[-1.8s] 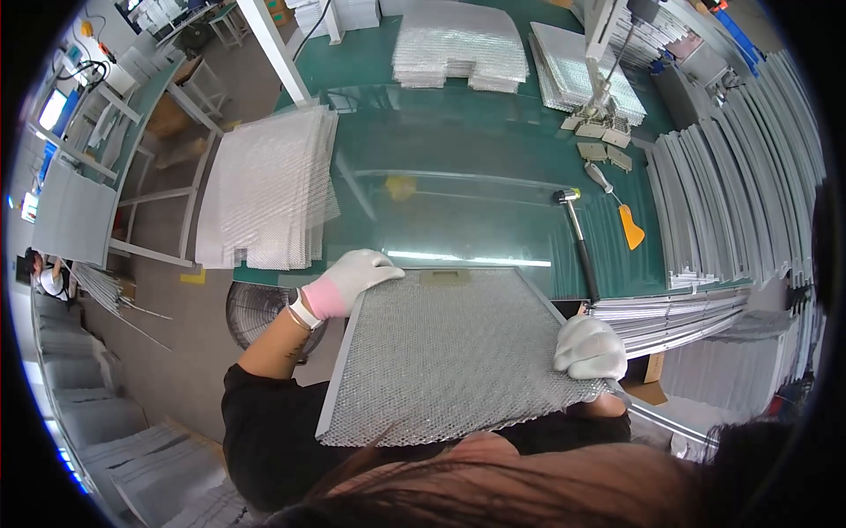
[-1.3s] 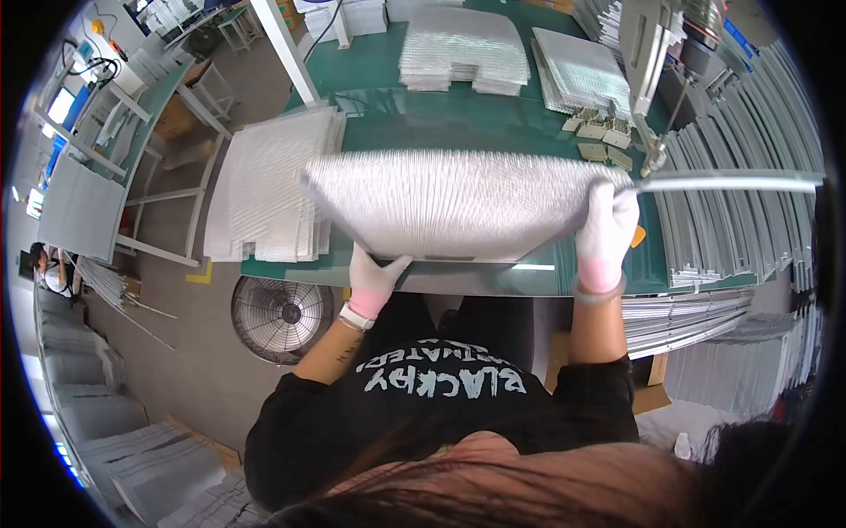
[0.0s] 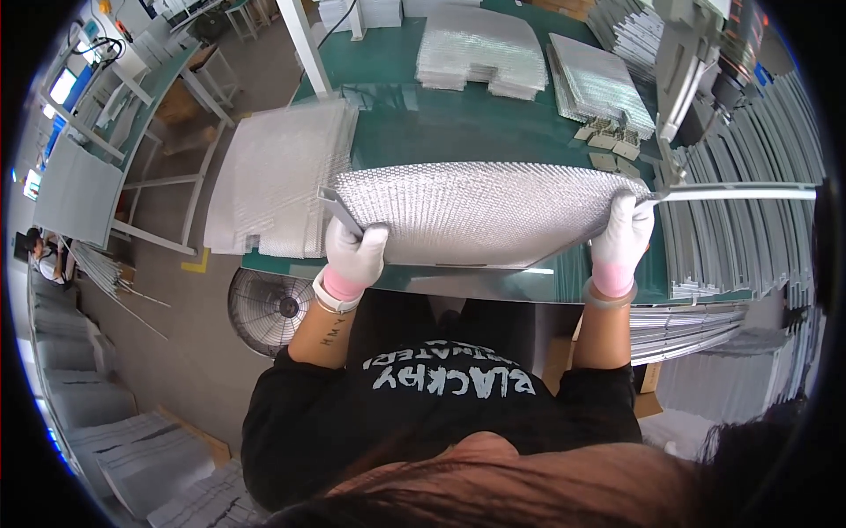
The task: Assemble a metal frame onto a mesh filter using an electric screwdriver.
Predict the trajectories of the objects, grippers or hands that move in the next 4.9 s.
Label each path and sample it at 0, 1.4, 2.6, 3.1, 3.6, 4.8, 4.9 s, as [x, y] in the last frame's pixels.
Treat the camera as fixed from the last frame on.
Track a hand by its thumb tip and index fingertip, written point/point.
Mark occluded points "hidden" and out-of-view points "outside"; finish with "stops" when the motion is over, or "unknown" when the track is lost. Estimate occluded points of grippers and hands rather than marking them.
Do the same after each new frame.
metal-framed mesh filter: [482, 213] [480, 218] [458, 338] [458, 325] [478, 246] [476, 197] [485, 200]
left hand: [377, 225]/[381, 197] [402, 265]/[402, 240] [376, 281]/[382, 276] [387, 258]/[395, 258] [380, 262]/[385, 240] [361, 136]/[370, 117] [364, 138]/[377, 120]
right hand: [621, 194]/[613, 184] [613, 204]/[604, 188] [586, 386]/[582, 360] [592, 361]/[585, 342] [623, 234]/[606, 227] [606, 191]/[600, 185] [612, 193]/[608, 181]

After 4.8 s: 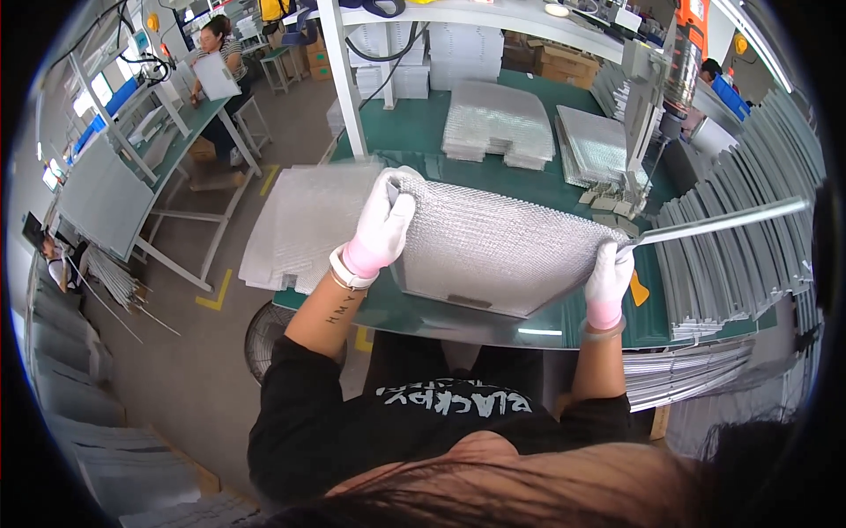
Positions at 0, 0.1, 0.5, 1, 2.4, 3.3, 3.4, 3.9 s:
metal-framed mesh filter: [497, 248] [505, 250] [530, 257] [537, 263] [530, 272] [517, 264] [514, 263] [515, 256]
left hand: [410, 192]/[416, 177] [413, 193]/[424, 180] [448, 204]/[457, 195] [467, 212]/[468, 200] [461, 227]/[461, 222] [467, 202]/[439, 171] [454, 202]/[437, 172] [434, 199]/[422, 170]
right hand: [604, 242]/[599, 237] [609, 243]/[606, 234] [631, 252]/[625, 242] [634, 260]/[629, 246] [613, 269]/[591, 237] [579, 248]/[548, 213] [579, 249]/[547, 214] [607, 249]/[604, 221]

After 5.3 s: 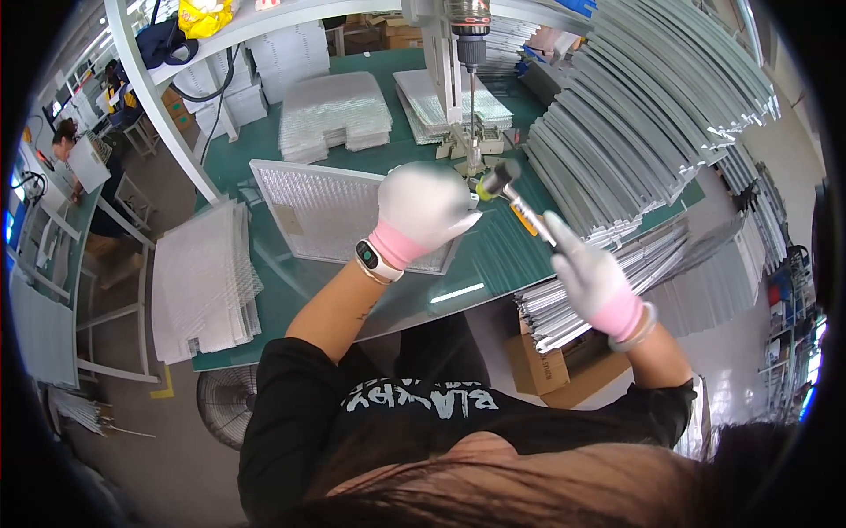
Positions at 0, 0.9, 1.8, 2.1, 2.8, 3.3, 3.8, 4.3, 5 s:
metal-framed mesh filter: [346, 215] [343, 213] [347, 214] [345, 210] [341, 210] [280, 168] [334, 201] [355, 296] [415, 332]
small black-handled mallet: [531, 218] [524, 222] [484, 247] stops
orange electric screwdriver with screw feeder: [460, 26] [460, 26] [457, 26] [473, 45] [460, 93] [443, 114] [467, 105] [439, 58] [421, 155]
left hand: [469, 213]/[451, 192] [464, 216]/[454, 184] [471, 200]/[456, 204] [475, 200]/[464, 195] [475, 211]/[470, 208] [464, 221]/[460, 217] [467, 230]/[462, 194] [365, 387]/[355, 381] [392, 304]/[383, 291]
right hand: [565, 254]/[559, 207] [555, 255]/[556, 212] outside outside [496, 41]/[435, 22] [467, 69]/[396, 47] [486, 55]/[444, 45] outside [455, 108]/[410, 64]

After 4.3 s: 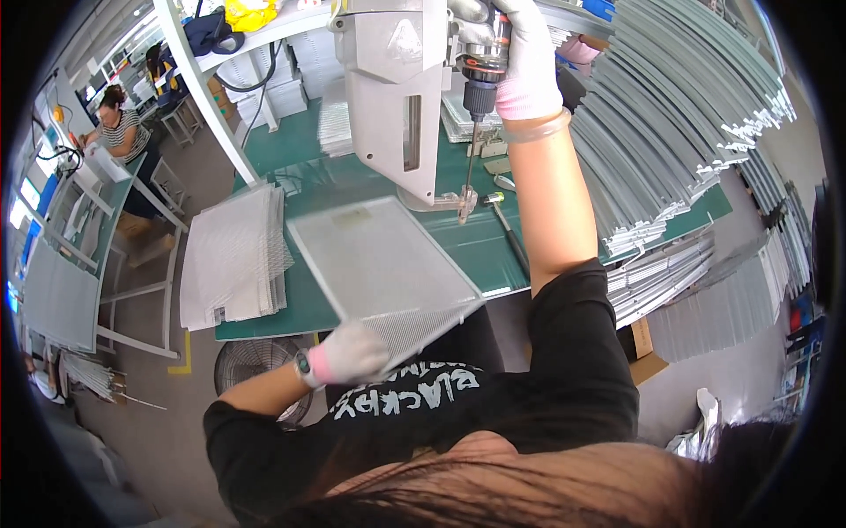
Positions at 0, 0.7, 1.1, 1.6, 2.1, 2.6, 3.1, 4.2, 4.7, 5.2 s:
metal-framed mesh filter: [381, 277] [434, 313] [446, 322] [449, 324] [456, 328] [447, 322] [386, 244] [757, 44] hidden hidden
orange electric screwdriver with screw feeder: [456, 53] [444, 138] [446, 158] [432, 183] [452, 207] [450, 138] outside stops
left hand: [382, 367]/[373, 359] [415, 285]/[407, 272] [426, 316]/[413, 308] [431, 317]/[422, 302] [440, 319]/[442, 297] [431, 305]/[416, 298] [376, 153]/[360, 155] [272, 298]/[254, 274] [269, 298]/[231, 291] [266, 306]/[227, 302]
right hand: outside [471, 94]/[436, 61] [482, 117]/[449, 77] [461, 151]/[434, 108] [462, 221]/[439, 178] [478, 91]/[452, 74] [512, 11]/outside [810, 176]/[805, 160] [778, 78]/[775, 96] [558, 247]/[554, 228]

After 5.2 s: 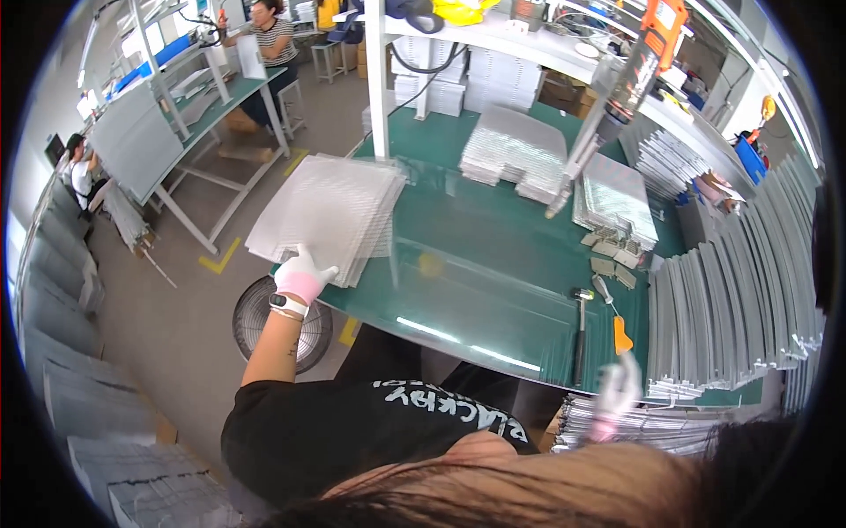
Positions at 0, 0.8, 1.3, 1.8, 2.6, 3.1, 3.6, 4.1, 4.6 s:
notched metal mesh sheet: [330, 214] [324, 200] [449, 197] [493, 264] [487, 276] [488, 278] [504, 278] [494, 270] [491, 273]
white filter sheet: [328, 220] [312, 223] [325, 188] [483, 272] [489, 271] [490, 272] [505, 272] [496, 266] [495, 262]
notched metal mesh sheet: hidden hidden hidden [614, 192] [614, 192] [614, 192] [614, 192] [613, 189] [530, 176]
left hand: [336, 272]/[300, 246] [290, 253]/[276, 237] [320, 249]/[321, 231] [427, 321]/[449, 338] [439, 302]/[423, 265] [439, 299]/[423, 262] [451, 298]/[458, 267] [445, 293]/[451, 264] [485, 274]/[488, 242]
right hand: [614, 369]/[621, 351] [389, 187]/[388, 159] [515, 264]/[525, 232] [552, 340]/[560, 317] [521, 332]/[532, 313] [519, 332]/[531, 314] [610, 224]/[622, 225] [626, 207]/[650, 218] [497, 308]/[554, 277]

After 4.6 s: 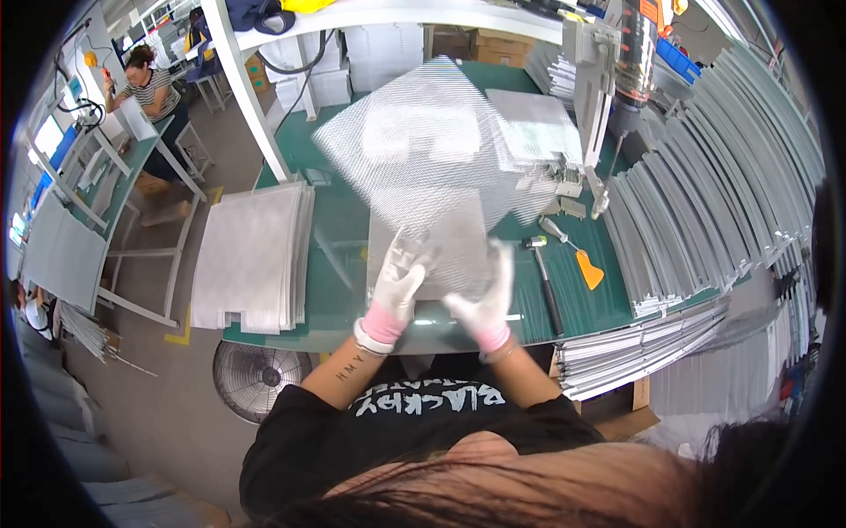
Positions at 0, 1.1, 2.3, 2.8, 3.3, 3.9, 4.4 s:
notched metal mesh sheet: [434, 152] [428, 251] [421, 291] stops
grey plastic latch: hidden [545, 205] [543, 205] [473, 324] [432, 374] [426, 371] [423, 369]
left hand: [423, 268]/[415, 231] [397, 286]/[378, 255] [422, 396]/[431, 393] [407, 362]/[419, 364] [403, 363]/[413, 364] [399, 362]/[407, 365] [418, 368]/[426, 372]
right hand: [448, 297]/[498, 244] [483, 287]/[496, 265] [533, 208]/[552, 203] [486, 314]/[493, 316] [444, 366]/[437, 370] [438, 364]/[435, 369] [430, 366]/[429, 371]

